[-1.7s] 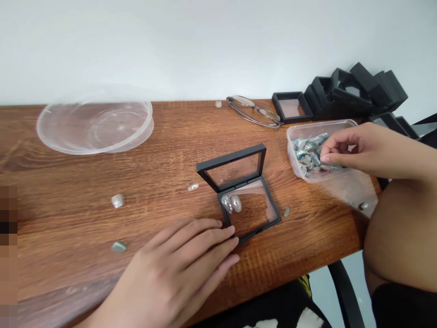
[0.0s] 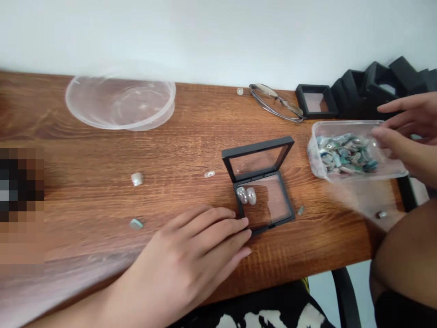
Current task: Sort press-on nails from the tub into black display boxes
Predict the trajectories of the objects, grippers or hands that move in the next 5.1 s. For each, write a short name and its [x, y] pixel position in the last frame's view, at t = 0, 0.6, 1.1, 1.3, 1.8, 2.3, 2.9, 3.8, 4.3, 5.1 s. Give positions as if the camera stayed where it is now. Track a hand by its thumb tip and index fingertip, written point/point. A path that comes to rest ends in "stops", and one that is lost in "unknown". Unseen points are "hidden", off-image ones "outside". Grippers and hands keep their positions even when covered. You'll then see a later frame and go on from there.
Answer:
small translucent pink press-on nail: hidden hidden [341, 163] [357, 146] [388, 149] [319, 201] [258, 194] [258, 188] [258, 190] [252, 192]
left hand: [247, 247]/[252, 238] [233, 248]/[250, 237] [239, 248]/[252, 236] [240, 248]/[251, 237] [240, 247]/[253, 235] [244, 246]/[253, 234] [245, 252]/[252, 236] [248, 250]/[252, 235] [246, 250]/[250, 235] [228, 256]/[246, 241]

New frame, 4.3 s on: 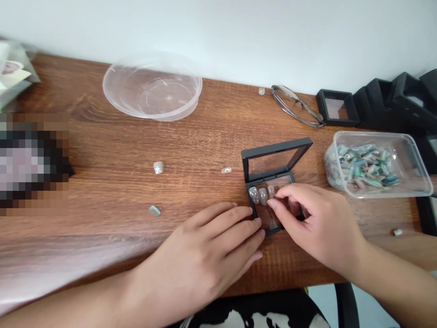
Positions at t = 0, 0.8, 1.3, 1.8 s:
gray-blue press-on nail: hidden hidden [366, 163] [386, 152]
left hand: [263, 250]/[264, 235] [240, 254]/[257, 241] [241, 255]/[258, 243] [243, 250]/[259, 240]
right hand: [274, 200]/[278, 205] [340, 178]/[339, 170] [370, 164]/[372, 167] [398, 154]/[390, 158]

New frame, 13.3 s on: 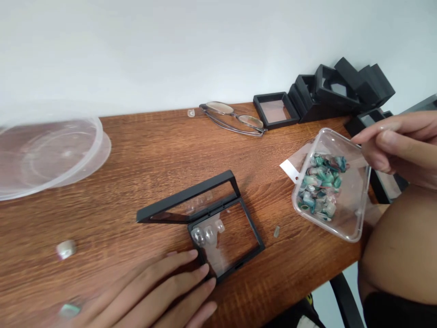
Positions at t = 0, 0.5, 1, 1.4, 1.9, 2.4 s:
small decorated press-on nail: [389, 128] [389, 137] [336, 197] [253, 258] [232, 218] [223, 225]
right hand: [373, 141]/[350, 141] [399, 141]/[348, 150] [337, 209]/[325, 200] [265, 262]/[245, 270] [243, 221]/[237, 224] [223, 227]/[229, 233]

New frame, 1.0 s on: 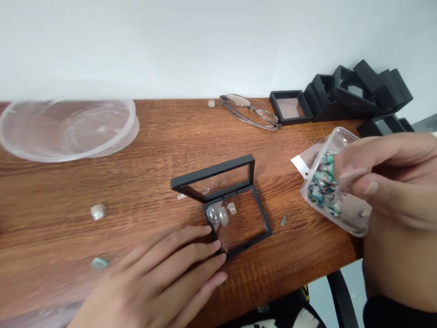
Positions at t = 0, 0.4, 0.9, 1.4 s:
small decorated press-on nail: [352, 176] [270, 227] [242, 203] [234, 207]
left hand: [204, 271]/[224, 260] [213, 278]/[226, 261] [206, 279]/[220, 266] [207, 279]/[219, 264]
right hand: [353, 185]/[340, 180] [281, 231]/[262, 236] [253, 205]/[246, 210] [235, 209]/[239, 215]

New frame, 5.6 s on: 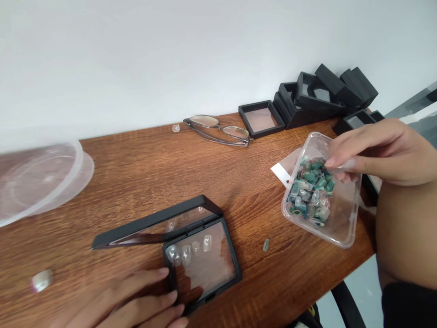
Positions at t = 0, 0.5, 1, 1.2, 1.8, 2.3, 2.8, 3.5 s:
glossy silver-gray press-on nail: [343, 165] [348, 161] [268, 274] [239, 315] [225, 239] [230, 245] [231, 239] [225, 237]

